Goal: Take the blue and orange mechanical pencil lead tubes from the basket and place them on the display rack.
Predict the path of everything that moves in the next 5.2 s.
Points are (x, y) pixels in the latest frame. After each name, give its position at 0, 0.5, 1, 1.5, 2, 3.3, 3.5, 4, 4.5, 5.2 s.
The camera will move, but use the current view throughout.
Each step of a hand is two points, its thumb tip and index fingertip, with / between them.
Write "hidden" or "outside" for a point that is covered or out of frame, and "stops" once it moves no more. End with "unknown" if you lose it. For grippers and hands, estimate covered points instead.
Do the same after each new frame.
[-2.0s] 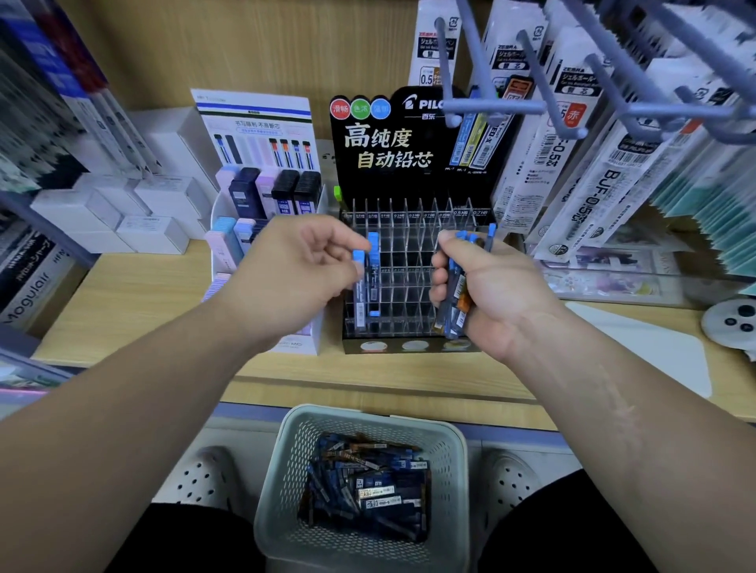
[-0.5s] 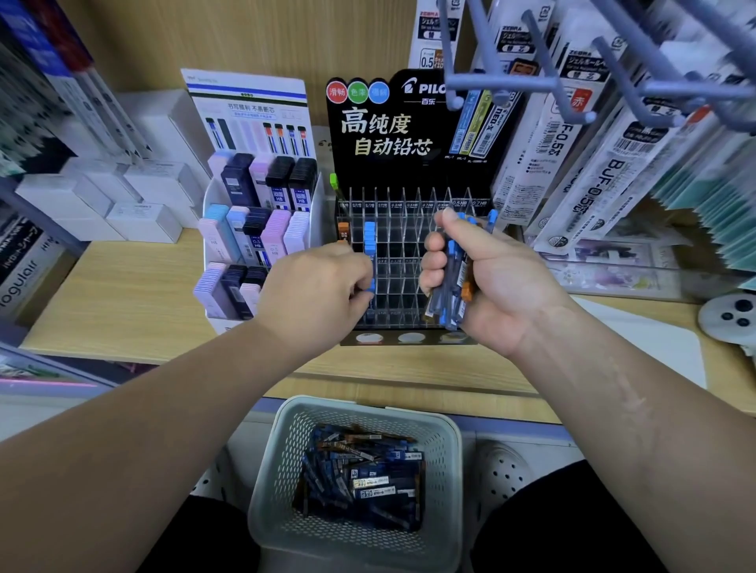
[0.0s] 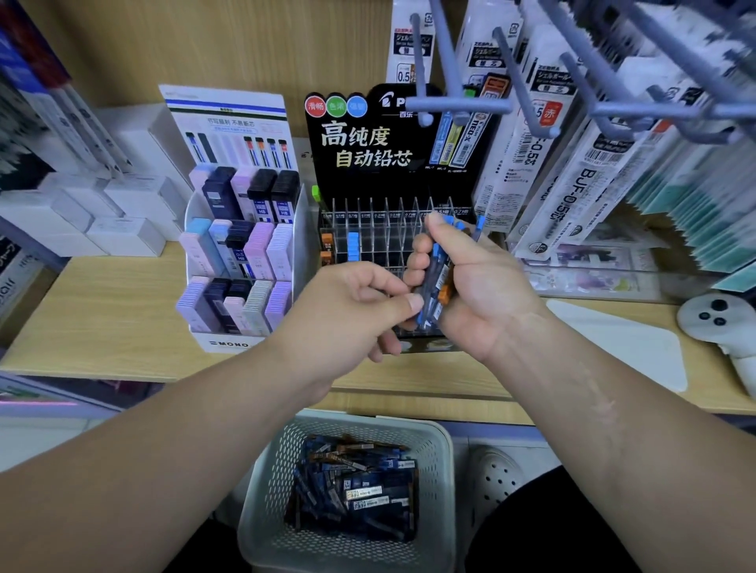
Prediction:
bunch of blue and orange lead tubes: (438, 274) (440, 277) (449, 278) (454, 279) (451, 276) (425, 302) (427, 302) (429, 302) (431, 280) (439, 265)
orange lead tube: hidden hidden (425, 286) (430, 281) (372, 248) (319, 242) (321, 241) (325, 254) (325, 251) (326, 247)
left hand: (416, 300)/(410, 301) (420, 310)/(415, 291) (426, 301)/(419, 300) (419, 311)/(409, 306) (370, 296)/(347, 298) (312, 227)/(318, 215) (313, 224)/(320, 216) (319, 247)/(324, 241) (374, 255)/(359, 252) (420, 293)/(406, 289)
right hand: (420, 215)/(426, 231) (430, 213)/(428, 228) (442, 214)/(436, 230) (451, 218)/(449, 221) (432, 221)/(437, 224) (380, 262)/(384, 260) (380, 262)/(386, 261) (386, 257)/(392, 258) (413, 217)/(420, 228) (430, 201)/(416, 226)

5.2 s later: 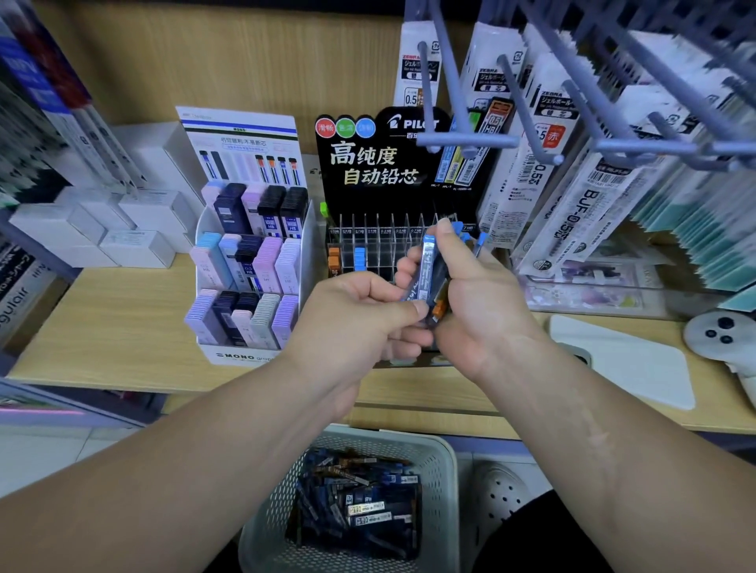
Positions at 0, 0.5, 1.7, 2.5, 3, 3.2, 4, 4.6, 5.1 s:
blue-capped lead tube: (425, 272) (421, 274) (345, 312) (360, 314) (353, 324) (361, 319) hidden hidden hidden
blue-capped lead tube: hidden hidden (421, 296) (419, 295) (420, 295) (418, 296) (406, 297) (405, 283) (387, 282)
left hand: (425, 309)/(411, 305) (410, 287)/(411, 295) (331, 308)/(336, 311) (360, 299)/(356, 301) (350, 301)/(345, 313) (358, 311)/(344, 313) (396, 306)/(385, 295) (380, 313)/(396, 288) (381, 314)/(389, 293)
right hand: (436, 219)/(422, 243) (425, 237)/(428, 232) (426, 254)/(427, 248) (426, 254)/(423, 249) (429, 255)/(424, 249) (426, 253)/(423, 249) (415, 250)/(408, 242) (426, 243)/(421, 238) (392, 272)/(404, 268)

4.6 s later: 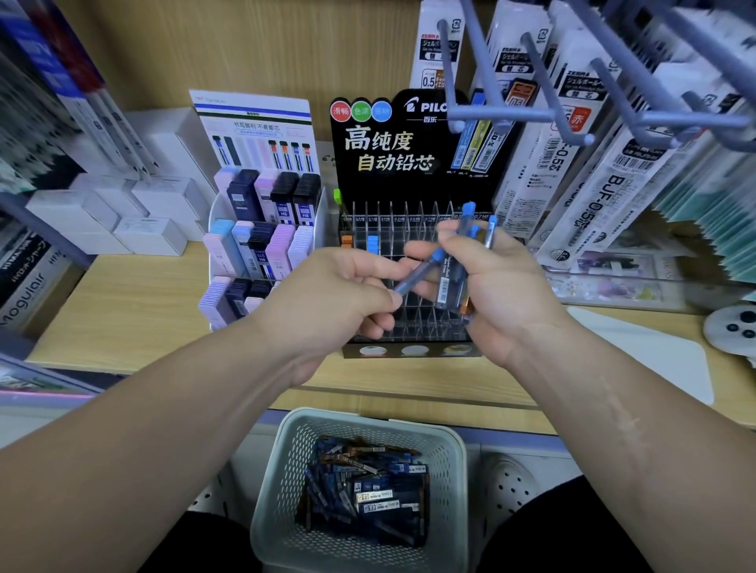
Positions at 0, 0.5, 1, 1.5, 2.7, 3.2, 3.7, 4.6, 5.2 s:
bunch of blue and orange lead tubes: (457, 267) (448, 265) (442, 274) (449, 288) (470, 285) (467, 287) (435, 317) (460, 301) (466, 287)
blue-capped lead tube: (419, 272) (402, 270) (395, 282) (395, 291) (374, 307) (374, 319) hidden hidden hidden
blue-capped lead tube: hidden hidden hidden hidden hidden hidden (409, 288) (367, 290) (376, 320)
left hand: (394, 301)/(410, 276) (395, 302)/(404, 281) (390, 267)/(419, 262) (372, 262)/(377, 262) (372, 290)/(370, 288) (368, 318)/(365, 318) (397, 259)/(410, 258) (349, 260)/(348, 261) (371, 319)/(368, 322)
right hand: (441, 231)/(436, 226) (406, 260)/(419, 256) (397, 272)/(415, 254) (400, 277)/(418, 265) (423, 264)/(441, 257) (421, 266)/(437, 260) (382, 316)/(389, 308) (409, 303)/(415, 289) (426, 259)/(429, 251)

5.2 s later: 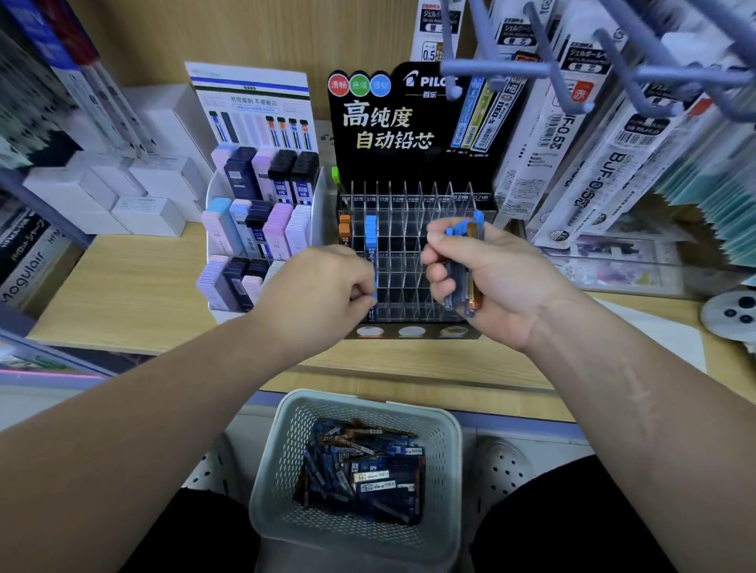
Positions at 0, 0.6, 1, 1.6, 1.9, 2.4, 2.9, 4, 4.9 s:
bunch of blue and orange lead tubes: (463, 267) (455, 257) (453, 262) (463, 264) (451, 271) (464, 267) (464, 268) (466, 274) (445, 270)
blue-capped lead tube: hidden (436, 264) (431, 272) (401, 247) (389, 278) (360, 293) (368, 296) (373, 302) hidden
left hand: (368, 299)/(365, 302) (423, 279)/(412, 288) (419, 291)/(393, 256) (394, 282)/(388, 220) (394, 261)/(407, 240) (358, 294)/(358, 294) (362, 273)/(370, 268) (367, 302)/(364, 307) (425, 286)/(420, 289)
right hand: (423, 239)/(427, 230) (426, 224)/(433, 211) (420, 232)/(416, 213) (416, 242)/(419, 225) (399, 258)/(411, 243) (419, 248)/(420, 236) (420, 250)/(418, 238) (427, 242)/(420, 250) (414, 223)/(398, 221)

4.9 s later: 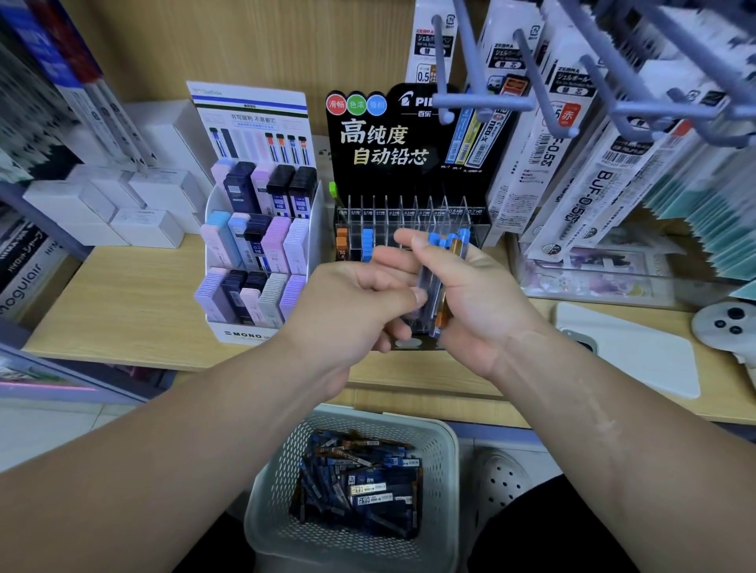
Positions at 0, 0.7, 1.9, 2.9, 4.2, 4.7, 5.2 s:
bunch of blue and orange lead tubes: (441, 284) (451, 275) (469, 268) (465, 269) (456, 275) (477, 272) (474, 268)
blue-capped lead tube: (425, 278) (405, 261) (377, 221) (383, 231) hidden hidden hidden
blue-capped lead tube: hidden hidden hidden hidden (426, 253) (380, 221) (379, 236)
left hand: (421, 298)/(416, 302) (387, 287)/(378, 298) (366, 191)/(373, 187) (378, 208)/(387, 208) (403, 215)/(414, 225) (354, 194)/(366, 201) (377, 206)/(381, 218)
right hand: (410, 237)/(394, 235) (401, 248)/(421, 265) (423, 254)/(420, 255) (419, 250)/(419, 252) (406, 259)/(394, 252) (435, 238)/(431, 239) (433, 243)/(436, 245)

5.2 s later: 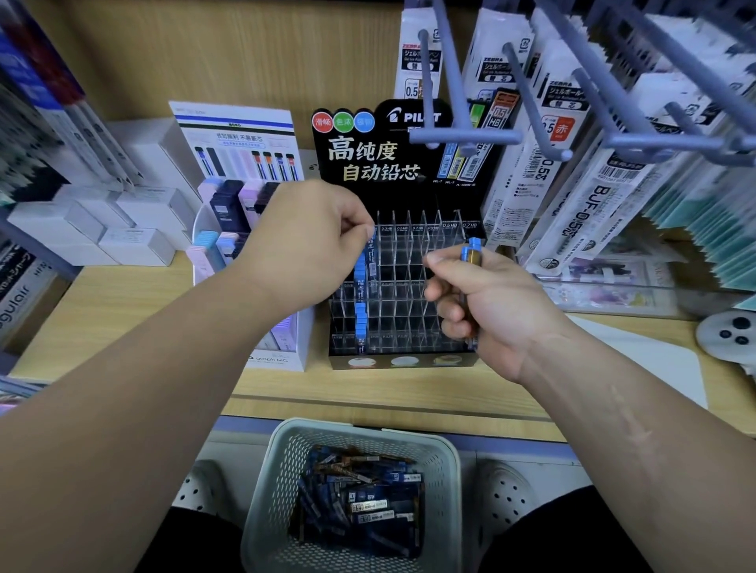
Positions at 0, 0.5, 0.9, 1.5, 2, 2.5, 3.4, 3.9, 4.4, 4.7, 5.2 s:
bunch of blue and orange lead tubes: (470, 286) (452, 297) (441, 308) (456, 296) (466, 293) (467, 293) (468, 283) (457, 290) (471, 262) (433, 287) (456, 274)
blue-capped lead tube: hidden hidden (428, 279) (385, 228) (377, 257) (374, 271) hidden hidden hidden hidden hidden
blue-capped lead tube: hidden hidden hidden hidden hidden hidden (456, 281) (438, 230) (426, 259) (395, 313) (369, 279)
left hand: (368, 224)/(372, 236) (372, 245)/(373, 255) (420, 252)/(429, 261) (364, 181)/(355, 206) (384, 230)/(367, 238) (383, 244)/(371, 254) (446, 278)/(441, 290) (435, 264)/(438, 266) (406, 285)/(418, 291) (386, 266)/(393, 271) (363, 247)/(366, 251)
right hand: (427, 260)/(430, 263) (401, 285)/(392, 273) (380, 308)/(393, 306) (411, 262)/(403, 276) (429, 256)/(424, 267) (426, 261)/(426, 264) (466, 223)/(439, 218) (447, 230)/(412, 235) (428, 241)/(432, 252) (392, 283)/(395, 300) (419, 258)/(411, 265)

